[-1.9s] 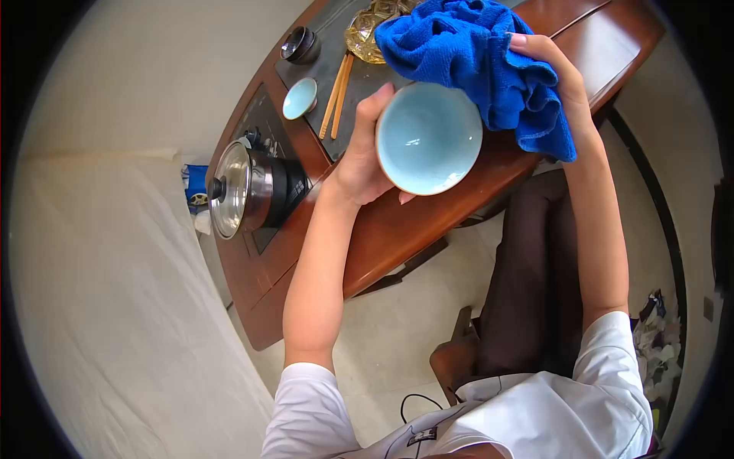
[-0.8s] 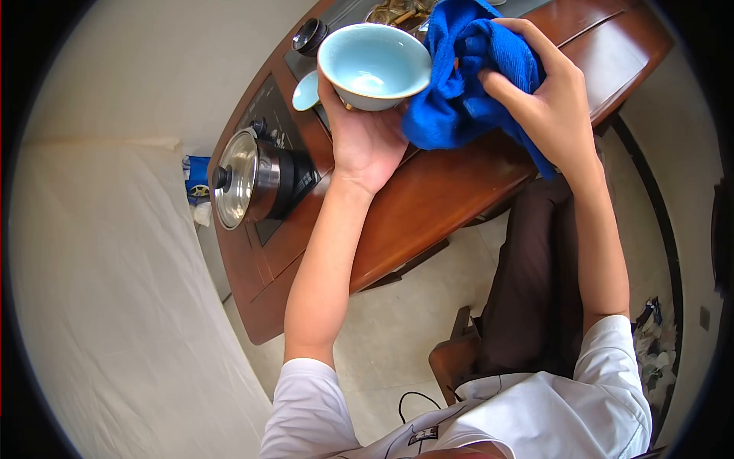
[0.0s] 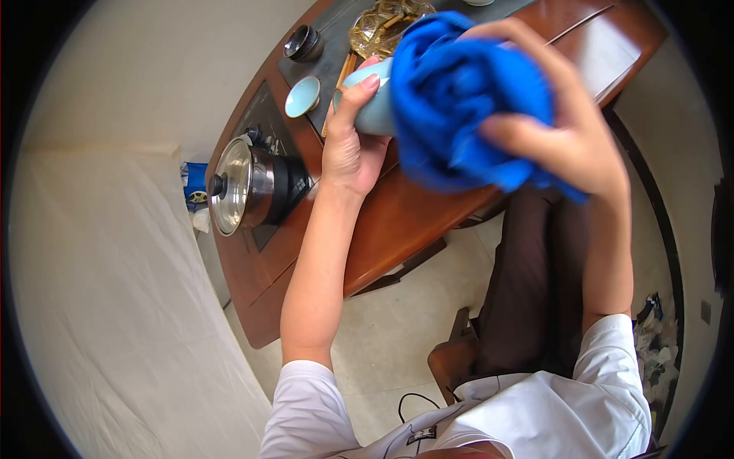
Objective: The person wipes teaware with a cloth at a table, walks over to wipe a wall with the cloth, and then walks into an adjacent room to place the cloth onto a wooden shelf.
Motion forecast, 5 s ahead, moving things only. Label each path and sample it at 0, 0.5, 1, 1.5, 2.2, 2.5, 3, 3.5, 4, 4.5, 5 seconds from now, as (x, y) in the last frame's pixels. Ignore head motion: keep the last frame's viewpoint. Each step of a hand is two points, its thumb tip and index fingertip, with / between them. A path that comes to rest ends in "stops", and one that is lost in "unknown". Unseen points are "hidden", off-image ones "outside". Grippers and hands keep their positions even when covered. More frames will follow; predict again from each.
blue cloth: (468, 103) (432, 124) (442, 117) (395, 143) (443, 102) (499, 98) (427, 158) (432, 135) (462, 123) (414, 131) (462, 138)
light blue gaiwan bowl: (372, 98) (373, 104) (381, 106) (366, 91) (361, 104) (399, 116) (369, 128) (372, 126) (398, 117) (362, 105) (406, 147)
left hand: (367, 78)/(374, 62) (330, 72)/(374, 60) (346, 77)/(370, 79) (335, 89)/(356, 105) (314, 86)/(344, 95) (351, 82)/(370, 101) (334, 99)/(367, 121) (336, 100)/(380, 80) (348, 79)/(390, 102) (329, 84)/(372, 66) (378, 83)/(409, 105)
right hand: (498, 126)/(467, 48) (434, 141)/(424, 77) (444, 124)/(440, 63) (401, 194)/(364, 127) (454, 112)/(448, 40) (520, 145)/(509, 38) (443, 189)/(423, 111) (438, 123)/(408, 84) (464, 102)/(434, 71) (419, 144)/(410, 70) (473, 141)/(419, 83)

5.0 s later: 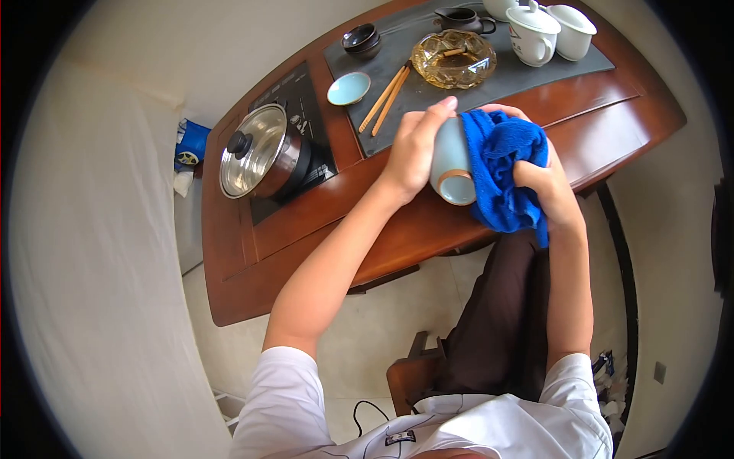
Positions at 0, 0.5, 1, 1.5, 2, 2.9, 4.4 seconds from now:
blue cloth: (505, 166) (502, 149) (493, 157) (518, 163) (480, 140) (497, 133) (497, 140)
light blue gaiwan bowl: (454, 161) (452, 124) (437, 148) (465, 136) (443, 92) (451, 88) (450, 94)
left hand: (448, 102)/(462, 128) (414, 76)/(455, 99) (417, 88)/(434, 114) (445, 84)/(474, 104) (421, 78)/(454, 82) (459, 110)/(455, 92) (457, 106)/(450, 105)
right hand: (513, 171)/(484, 114) (498, 155)/(501, 99) (490, 167)/(484, 110) (516, 141)/(525, 149) (480, 144)/(488, 103) (491, 147)/(506, 97) (490, 137)/(508, 98)

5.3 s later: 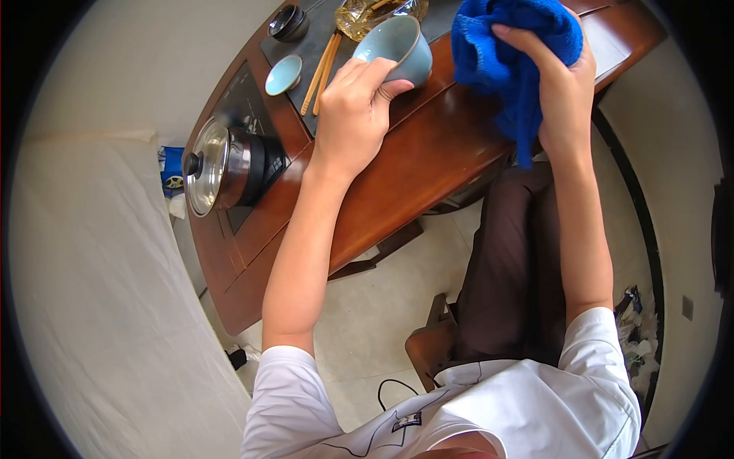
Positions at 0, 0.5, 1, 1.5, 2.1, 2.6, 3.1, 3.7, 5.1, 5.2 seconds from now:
blue cloth: (510, 52) (492, 48) (492, 51) (490, 48) (489, 51) (487, 50) (472, 54) (465, 55) stops
light blue gaiwan lid: (283, 76) (283, 76) (284, 74) (281, 74) (285, 54) (320, 60) (348, 54) (386, 48) stops
left hand: (406, 81)/(395, 65) (411, 85)/(395, 72) (301, 86)/(266, 69) (286, 77)/(277, 82) (254, 62)/(272, 41) (315, 45)/(306, 36) (356, 42)/(332, 34) (397, 39)/(376, 24) stops
right hand: (508, 30)/outside (485, 43)/(501, 2) (479, 44)/(494, 9) (479, 43)/(492, 7) (479, 42)/(493, 8) (473, 46)/(488, 9) (458, 56)/(468, 14) (455, 56)/(463, 15) unknown

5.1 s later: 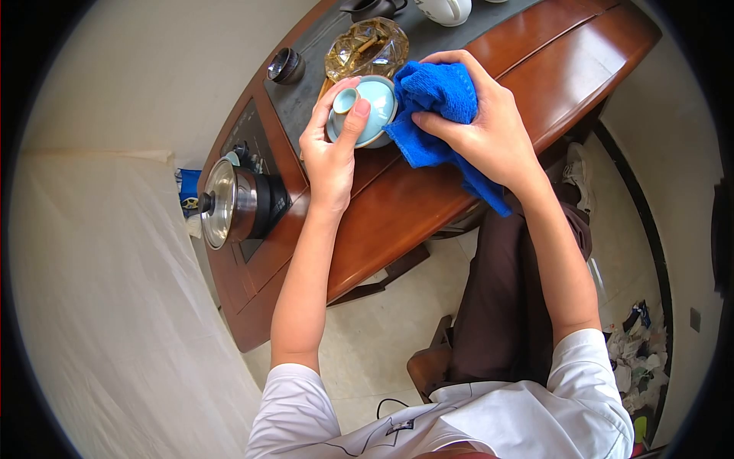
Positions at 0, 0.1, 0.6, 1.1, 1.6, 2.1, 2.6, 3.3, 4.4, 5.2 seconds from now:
blue cloth: (434, 109) (434, 109) (436, 108) (438, 109) (439, 109) (440, 111) (435, 115) (300, 51) (252, 27) (416, 135)
light blue gaiwan bowl: (372, 124) (372, 124) (366, 115) (286, 122) (287, 115) stops
light blue gaiwan lid: (361, 109) (361, 110) (359, 110) (269, 118) (272, 111) stops
dark textured teacup: (290, 70) (290, 70) (290, 70) (290, 70) (290, 70) (290, 70) (290, 70) (290, 70) (234, 68) (339, 136)
glossy black shallow teacup: (281, 63) (281, 63) (281, 63) (281, 63) (281, 63) (281, 63) (281, 63) (281, 63) (225, 55) (347, 123)
left hand: (365, 103)/(355, 84) (365, 103)/(352, 81) (396, 131)/(348, 79) (288, 105)/(257, 110) (295, 101)/(254, 110) (256, 118)/(241, 120) (248, 134)/(249, 127) (241, 145)/(241, 140) (232, 146)/(220, 141) (345, 164)/(308, 97)

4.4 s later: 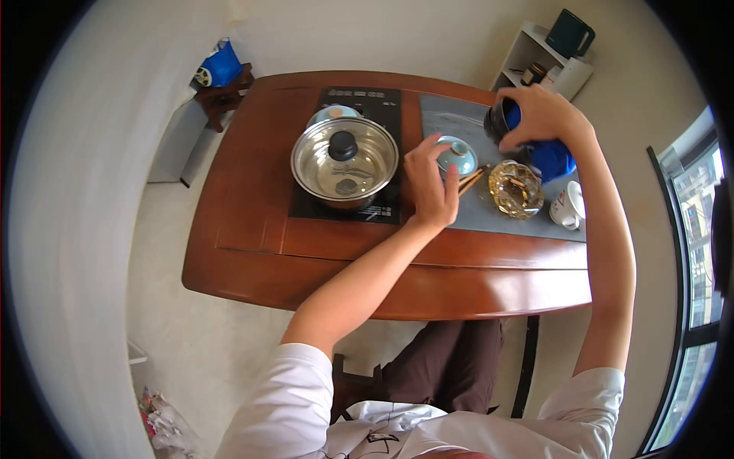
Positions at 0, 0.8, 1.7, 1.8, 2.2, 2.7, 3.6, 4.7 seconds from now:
blue cloth: (548, 155) (526, 272) (562, 279) (562, 277) (561, 259) (584, 268) (520, 289) (512, 294)
dark textured teacup: (495, 124) (488, 228) (496, 234) (497, 233) (494, 233) (503, 239) (510, 256) (502, 254)
glossy black shallow teacup: (507, 116) (499, 228) (534, 245) (534, 242) (529, 234) (536, 239) stops
left hand: (453, 165)/(444, 145) (502, 259)/(511, 204) (501, 257)/(511, 202) (501, 254)/(511, 202) (499, 254)/(508, 209) (507, 262)/(518, 216) (508, 276)/(534, 245) (521, 274)/(511, 249)
right hand: (511, 148)/(503, 100) (492, 257)/(505, 218) (535, 269)/(550, 252) (534, 269)/(548, 251) (529, 267)/(547, 246) (575, 240)/(593, 221) (532, 288)/(550, 263) (504, 292)/(534, 265)

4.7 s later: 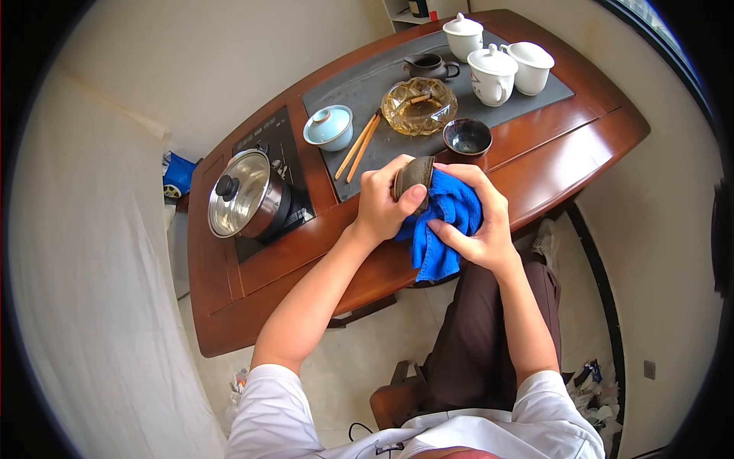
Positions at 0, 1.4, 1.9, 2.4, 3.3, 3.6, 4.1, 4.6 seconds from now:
blue cloth: (442, 220) (450, 196) (450, 197) (454, 205) (428, 213) (427, 218) (420, 252) (460, 222)
dark textured teacup: (413, 181) (408, 153) (402, 149) (414, 164) (393, 170) (392, 170) (393, 172) (425, 199)
left hand: (431, 189)/(423, 169) (379, 133)/(421, 136) (388, 143)/(423, 139) (396, 143)/(423, 145) (419, 171)/(416, 161) (421, 172)/(417, 165) (409, 177)/(409, 163) (434, 201)/(426, 187)
right hand: (434, 223)/(444, 167) (454, 191)/(477, 159) (438, 211)/(481, 159) (442, 206)/(478, 161) (435, 230)/(435, 185) (436, 233)/(445, 184) (433, 255)/(421, 225) (469, 193)/(494, 162)

